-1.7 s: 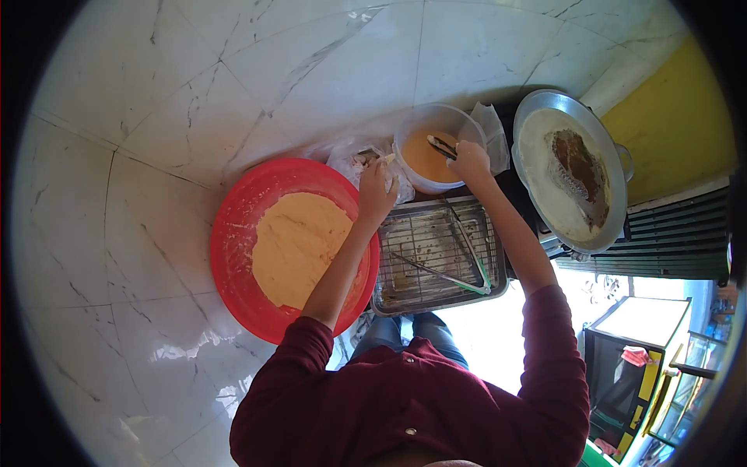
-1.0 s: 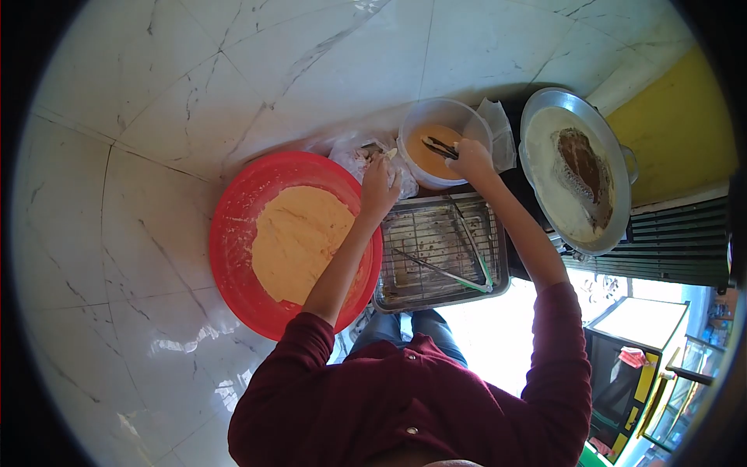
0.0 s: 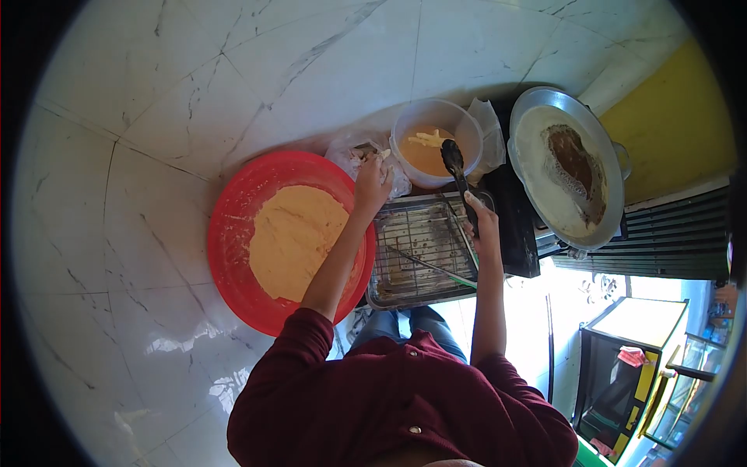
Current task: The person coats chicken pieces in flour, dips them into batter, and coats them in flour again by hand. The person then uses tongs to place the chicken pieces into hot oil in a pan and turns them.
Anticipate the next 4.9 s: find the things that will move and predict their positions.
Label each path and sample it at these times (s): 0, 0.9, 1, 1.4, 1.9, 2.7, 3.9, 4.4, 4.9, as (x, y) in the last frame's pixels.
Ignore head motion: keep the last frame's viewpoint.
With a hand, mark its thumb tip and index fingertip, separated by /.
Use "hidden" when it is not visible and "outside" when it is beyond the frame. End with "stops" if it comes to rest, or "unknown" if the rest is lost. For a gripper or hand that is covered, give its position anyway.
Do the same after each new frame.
black tongs: (460, 180) (466, 188) (465, 189) (420, 216) (327, 248) (312, 296) (311, 305) (335, 273) (334, 276)
chicken foot: (428, 139) (437, 137) (438, 136) (371, 161) (311, 240) (322, 249) stops
left hand: (391, 169)/(384, 161) (385, 169)/(380, 158) (378, 174)/(374, 164) (302, 279)/(294, 269) (285, 315)/(277, 309) stops
right hand: (471, 196)/(464, 198) (478, 205)/(471, 208) (476, 206)/(470, 210) (445, 230)/(439, 236) (344, 257)/(351, 244) (322, 291)/(336, 281) (322, 301)/(330, 287) (348, 272)/(344, 254) (349, 278)/(344, 266)

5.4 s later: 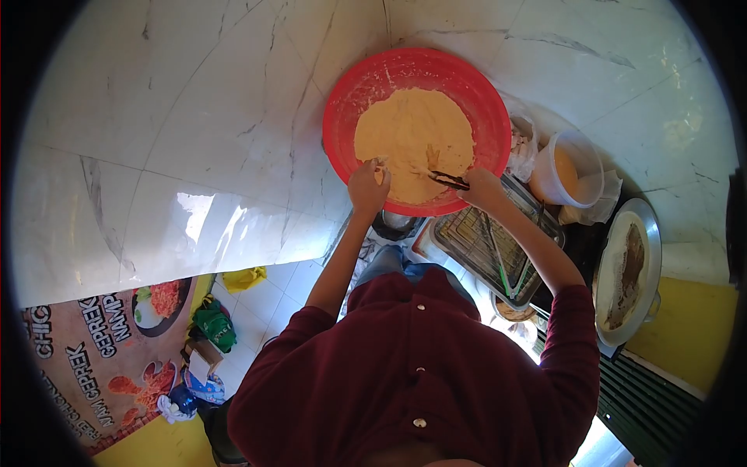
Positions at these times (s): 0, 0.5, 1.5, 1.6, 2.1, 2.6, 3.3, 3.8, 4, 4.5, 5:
black tongs: (451, 181) (460, 183) (586, 190) (584, 185) (560, 176) (577, 187) (574, 196) (555, 185) (498, 173) (435, 176) (586, 182)
chicken foot: (419, 174) (419, 160) (587, 152) (583, 156) (578, 152) (574, 148) (573, 154) (541, 130) (466, 134) (408, 172) (408, 172)
left hand: (384, 169)/(383, 160) (387, 170)/(385, 162) (495, 168)/(497, 158) (519, 168)/(523, 157) (542, 164)/(545, 152) (541, 162)/(542, 151) (540, 162)/(542, 150) (435, 163)/(436, 152) (389, 163)/(390, 154) (386, 162)/(384, 153) (496, 162)/(498, 151)
right hand: (462, 192)/(469, 187) (477, 194)/(479, 199) (589, 206)/(587, 210) (586, 197)/(592, 205) (570, 184)/(575, 188) (586, 203)/(579, 206) (582, 212)/(576, 211) (565, 205)/(556, 208) (515, 187)/(511, 197) (445, 188)/(453, 179) (589, 196)/(593, 201)

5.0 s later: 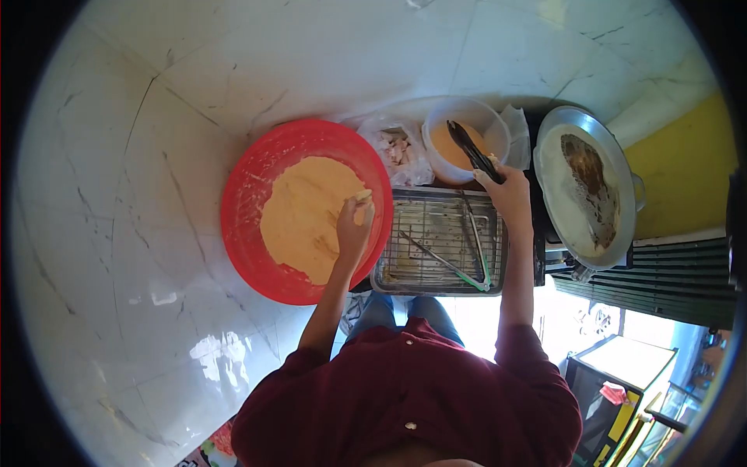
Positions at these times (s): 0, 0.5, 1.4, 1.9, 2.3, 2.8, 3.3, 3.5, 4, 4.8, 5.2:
left hand: (371, 206)/(367, 195) (431, 171)/(428, 153) (289, 248)/(282, 240) (275, 258)/(271, 250) (289, 235)/(280, 231) (310, 232)/(307, 231) (332, 253)/(322, 252) (330, 255)/(320, 254) (310, 258)/(309, 257) (306, 263)/(294, 258) (310, 261)/(305, 258)
right hand: (480, 174)/(491, 170) (465, 159)/(483, 149) (343, 234)/(345, 222) (335, 209)/(336, 202) (342, 224)/(345, 216) (340, 235)/(346, 225) (351, 240)/(358, 226) (350, 246)/(359, 235) (343, 246)/(345, 238) (353, 227)/(352, 216) (342, 246)/(351, 237)

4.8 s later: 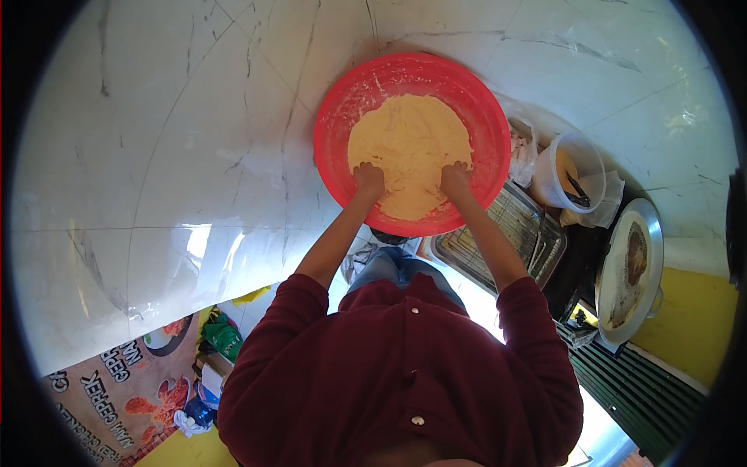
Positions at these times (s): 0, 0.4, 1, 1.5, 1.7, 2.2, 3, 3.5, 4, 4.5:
left hand: (383, 189)/(374, 178) (386, 189)/(380, 184) (398, 176)/(391, 172) (385, 180)/(373, 170) (390, 190)/(384, 177) (370, 175)/(366, 173) (390, 177)/(372, 169) (388, 175)/(378, 171) (402, 184)/(392, 177) (398, 185)/(382, 173)
right hand: (444, 182)/(448, 173) (425, 193)/(436, 190) (412, 182)/(421, 175) (445, 179)/(450, 170) (435, 181)/(436, 177) (446, 179)/(454, 167) (425, 180)/(436, 170) (424, 184)/(428, 181) (415, 193)/(425, 184) (438, 177)/(443, 173)

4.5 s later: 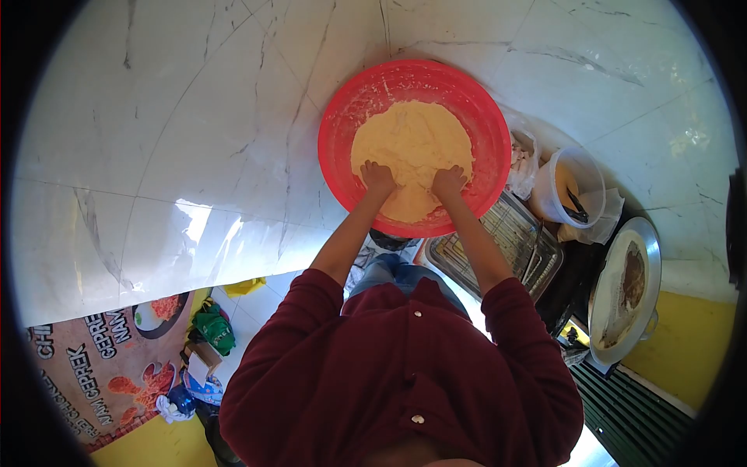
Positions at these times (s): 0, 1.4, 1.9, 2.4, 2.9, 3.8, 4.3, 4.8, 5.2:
left hand: (398, 188)/(383, 175) (382, 191)/(376, 184) (405, 193)/(391, 182) (388, 188)/(380, 181) (388, 170)/(377, 163) (383, 123)/(372, 123) (401, 144)/(394, 142) (387, 147)/(374, 144) (390, 155)/(382, 149)
right hand: (437, 183)/(443, 179) (441, 203)/(443, 192) (423, 202)/(432, 187) (418, 206)/(425, 194) (441, 178)/(447, 168) (441, 136)/(446, 138) (419, 142)/(425, 144) (436, 149)/(447, 145) (426, 157)/(439, 148)

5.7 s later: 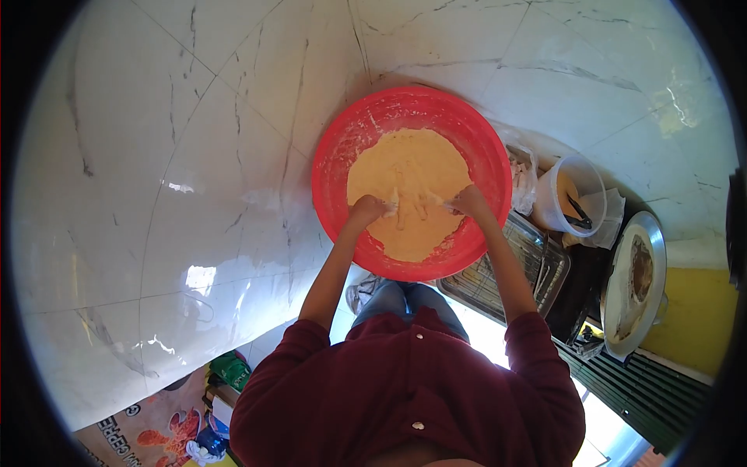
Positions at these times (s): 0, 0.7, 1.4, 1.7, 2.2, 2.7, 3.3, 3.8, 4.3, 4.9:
chicken foot: (421, 207) (452, 236) (502, 247) (569, 298) (633, 330) (614, 329) hidden hidden hidden hidden
chicken foot: (402, 210) (419, 237) (466, 236) (541, 273) (584, 310) (582, 322) (598, 320) (627, 325) (627, 333) (609, 327)
left hand: (395, 207)/(386, 215) (419, 243)/(408, 248) (467, 258)/(467, 253) (546, 296)/(547, 288) (587, 333)/(587, 326) (587, 344)/(586, 337) (602, 341)/(602, 334) (624, 346)/(627, 338) (626, 348)/(628, 337) (579, 360)/(592, 344)
right hand: (444, 202)/(451, 205) (469, 237)/(471, 237) (527, 277)/(521, 271) (584, 334)/(581, 326) (637, 349)/(639, 342) (623, 341)/(626, 337) (634, 356)/(637, 352) (626, 359)/(625, 350) (637, 355)/(634, 348) (618, 343)/(624, 335)

